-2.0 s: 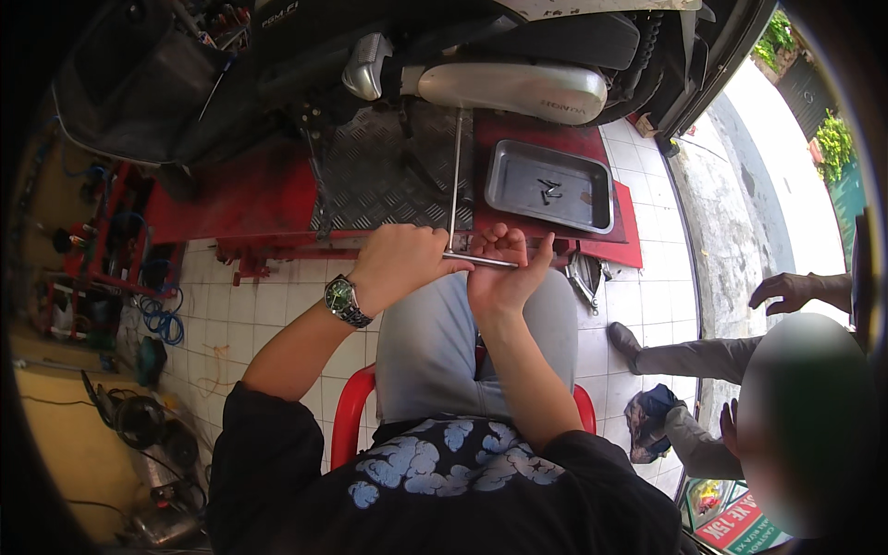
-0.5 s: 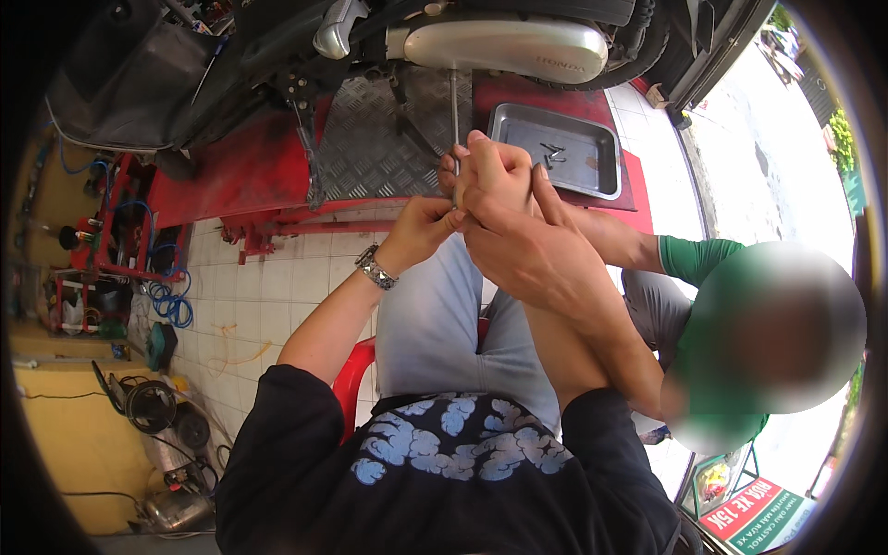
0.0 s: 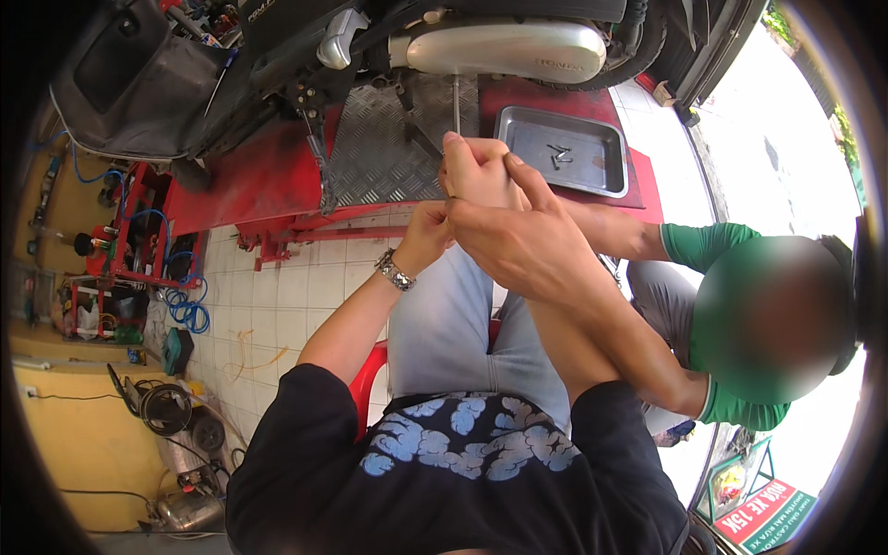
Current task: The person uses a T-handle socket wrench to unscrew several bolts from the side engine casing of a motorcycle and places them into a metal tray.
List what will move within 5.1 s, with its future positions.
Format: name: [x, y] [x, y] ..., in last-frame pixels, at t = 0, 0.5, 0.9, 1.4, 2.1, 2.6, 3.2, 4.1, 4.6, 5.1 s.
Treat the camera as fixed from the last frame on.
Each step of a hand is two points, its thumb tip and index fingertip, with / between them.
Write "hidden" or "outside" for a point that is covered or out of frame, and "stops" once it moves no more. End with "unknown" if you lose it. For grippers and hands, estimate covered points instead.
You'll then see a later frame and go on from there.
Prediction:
metal T-handle socket wrench: [457, 122] [451, 137] [451, 139] [470, 154] [458, 150] [464, 151] [440, 151] [454, 153] [460, 153] [462, 153]
left hand: [460, 212]/[465, 228] [446, 196]/[473, 206] [437, 182]/[468, 190] [477, 169]/[486, 189] [463, 138]/[484, 146] [471, 156]/[477, 158] [421, 177]/[444, 173] [429, 159]/[438, 175] [467, 174]/[468, 176] [470, 170]/[476, 169]
right hand: [491, 176]/[499, 209] [384, 185]/[414, 210] [403, 203]/[432, 179] [496, 211]/[466, 212] [459, 249]/[457, 255] [465, 231]/[477, 202] [448, 128]/[435, 134] [442, 131]/[455, 138] [454, 119]/[451, 127] [448, 119]/[451, 129]

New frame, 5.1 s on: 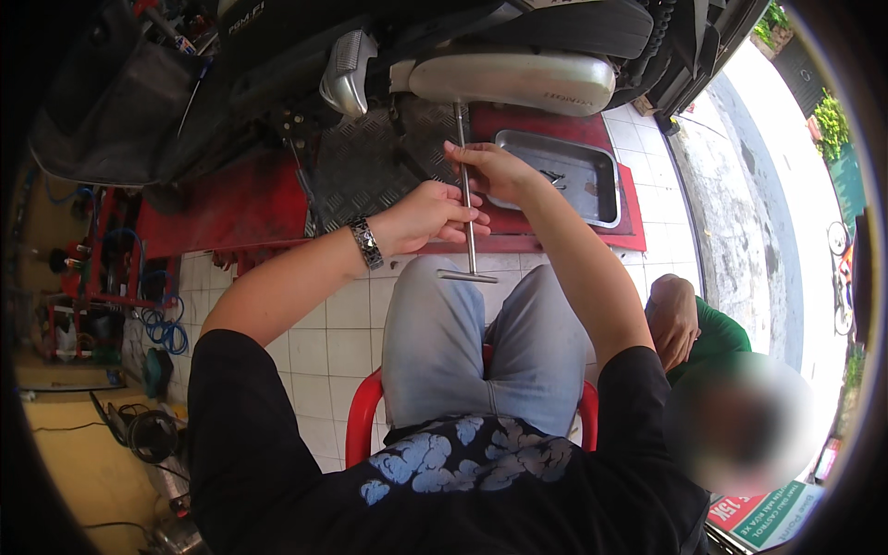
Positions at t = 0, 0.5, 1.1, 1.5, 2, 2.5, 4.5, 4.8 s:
left hand: [475, 209]/[478, 206] [473, 207]/[472, 204] [476, 202]/[476, 198] [468, 218]/[472, 212] [465, 222]/[466, 210] [468, 219]/[466, 210] [470, 221]/[469, 210] [469, 195]/[469, 185]

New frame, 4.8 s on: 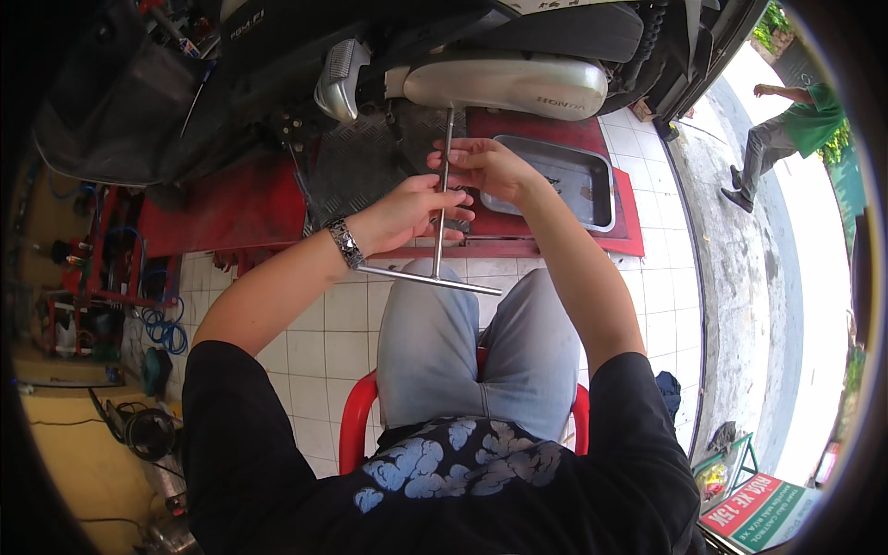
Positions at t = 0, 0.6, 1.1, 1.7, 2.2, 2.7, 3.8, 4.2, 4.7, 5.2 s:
metal T-handle socket wrench: [443, 191] [444, 193] [438, 197] [428, 204] [420, 232] [408, 261] [437, 295] [432, 298] [433, 238] [425, 213]
small metal bolt: hidden hidden hidden hidden [448, 118] [474, 141] hidden hidden hidden hidden
left hand: [461, 199]/[462, 189] [459, 209]/[462, 204] [462, 195]/[465, 200] [435, 195]/[443, 204] [425, 225]/[428, 235] [412, 258]/[414, 269] [443, 292]/[444, 302] [437, 295]/[438, 304] [427, 222]/[440, 232] [430, 191]/[439, 197]
right hand: [450, 153]/[442, 150] [448, 148]/[439, 146] [444, 146]/[439, 145] [462, 123]/[444, 128] [454, 107]/[445, 111] [478, 149]/[478, 152] [484, 54]/[487, 60] [495, 52]/[483, 65] [469, 255]/[472, 234] [461, 314]/[462, 283]

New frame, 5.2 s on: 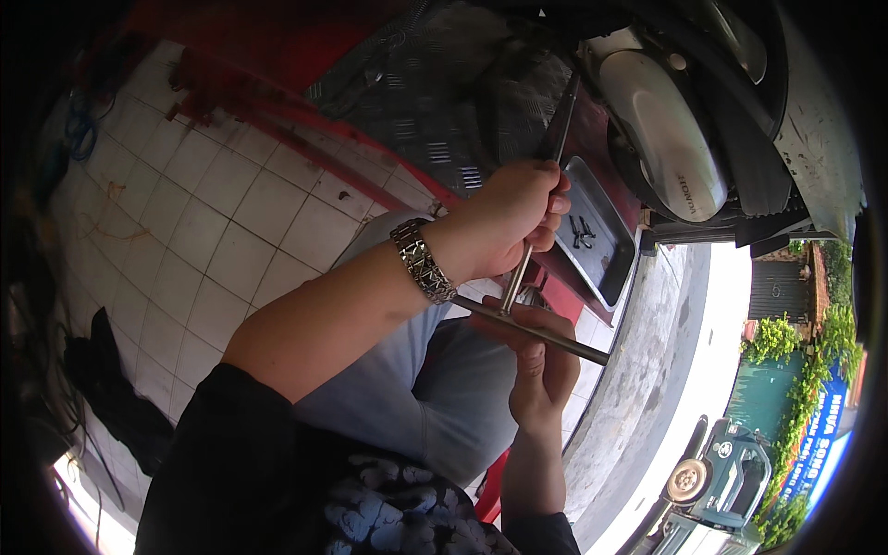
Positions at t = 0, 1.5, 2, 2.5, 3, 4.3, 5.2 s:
metal T-handle socket wrench: [547, 191] [631, 188] [655, 177] [663, 172] [619, 135] [692, 138] [650, 136]
left hand: [555, 169]/[565, 185] [653, 188]/[637, 166] [695, 133]/[658, 134] [685, 116]/[674, 129] [658, 93]/[639, 101] [724, 227]/[640, 193] [680, 301]/[634, 263]
right hand: [533, 358]/[523, 305] [635, 356]/[608, 325] [682, 337]/[646, 298] [680, 332]/[655, 290] [616, 279]/[603, 263] [697, 331]/[649, 367] [674, 354]/[636, 348]

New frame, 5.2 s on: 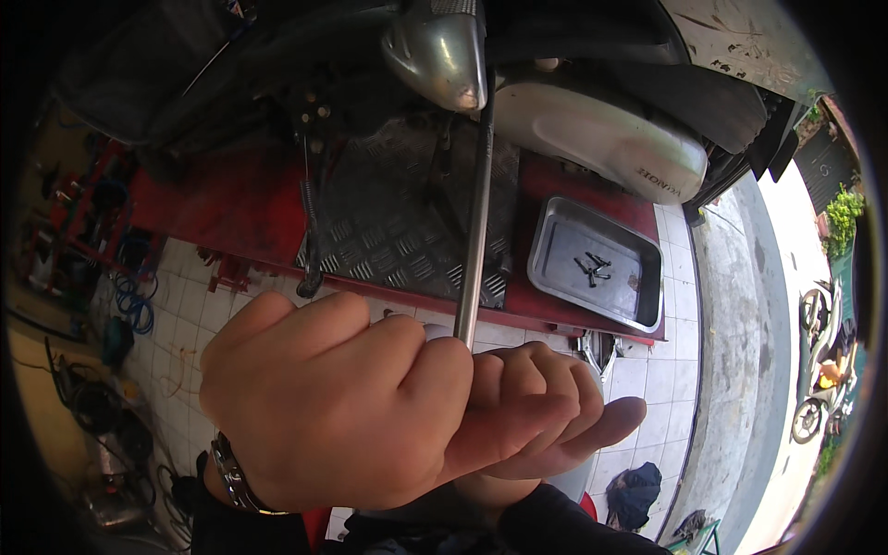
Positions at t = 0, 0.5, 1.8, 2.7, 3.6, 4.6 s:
left hand: [547, 400]/[384, 424] [531, 437]/[375, 425] [505, 422]/[400, 395] [459, 338]/[515, 319] [512, 220]/[490, 257] [487, 174]/[466, 239]
right hand: [642, 409]/[560, 432] [621, 399]/[537, 440] [591, 335]/[530, 418] [308, 354]/[347, 353] [353, 369]/[363, 372] [283, 361]/[299, 350]

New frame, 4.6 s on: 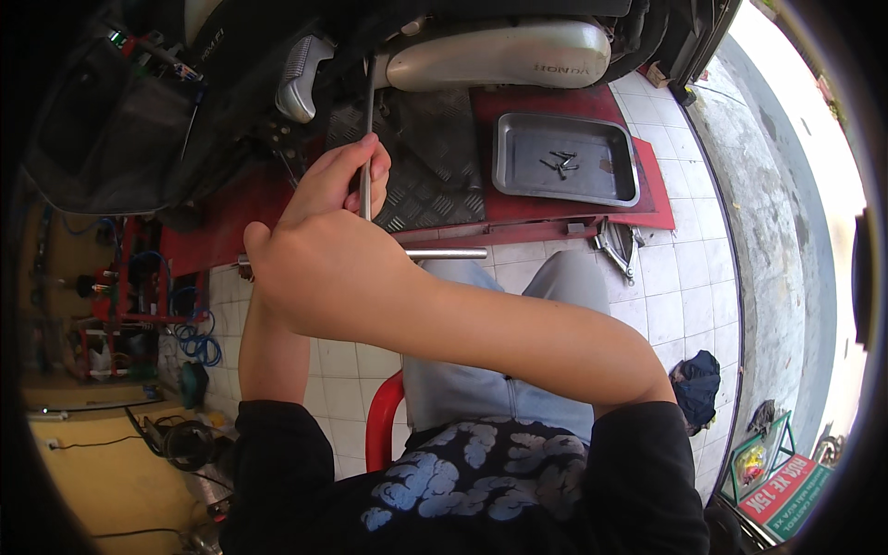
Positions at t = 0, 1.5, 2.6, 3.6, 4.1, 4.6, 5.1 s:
metal T-handle socket wrench: [366, 164] [377, 154] [386, 157] [362, 154] [344, 169] [368, 163] [394, 161]
left hand: [371, 132]/[372, 173] [381, 134]/[398, 168] [321, 261]/[332, 222] [349, 247]/[365, 208] [385, 278]/[385, 228] [368, 176]/[392, 189] [376, 149]/[418, 173]
right hand: [288, 274]/[291, 261] [385, 255]/[375, 219] [455, 230]/[407, 204] [366, 121]/[357, 123] [331, 127]/[340, 136] [351, 118]/[364, 131] [379, 113]/[378, 124]

